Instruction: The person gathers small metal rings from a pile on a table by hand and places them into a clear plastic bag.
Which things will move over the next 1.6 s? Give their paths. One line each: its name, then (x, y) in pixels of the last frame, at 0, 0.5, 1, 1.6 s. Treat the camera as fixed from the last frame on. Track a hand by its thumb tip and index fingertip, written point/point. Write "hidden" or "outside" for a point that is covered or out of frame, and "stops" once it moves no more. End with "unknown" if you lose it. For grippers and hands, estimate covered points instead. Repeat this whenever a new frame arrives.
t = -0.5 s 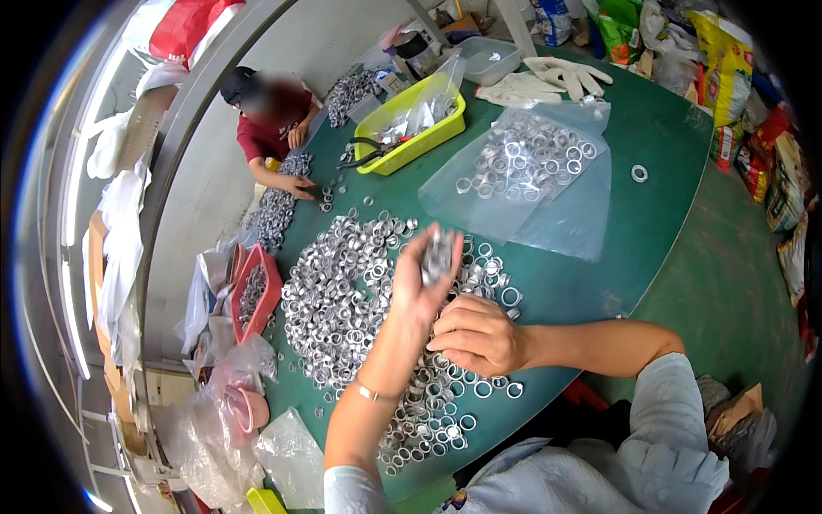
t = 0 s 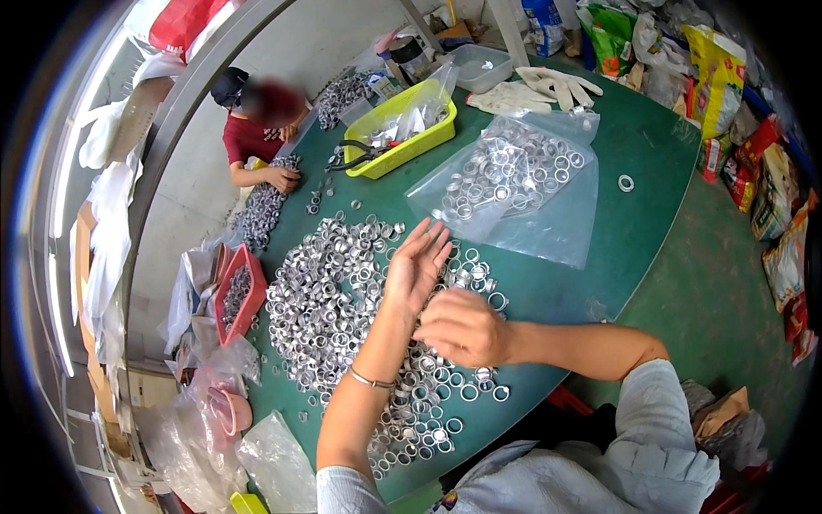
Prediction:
left hand: (427, 234)/(430, 221) (465, 216)/(453, 203) (438, 229)/(445, 224) (425, 197)/(424, 181)
right hand: (431, 333)/(427, 325) (512, 192)/(506, 188) (474, 187)/(474, 180) (479, 223)/(479, 223)

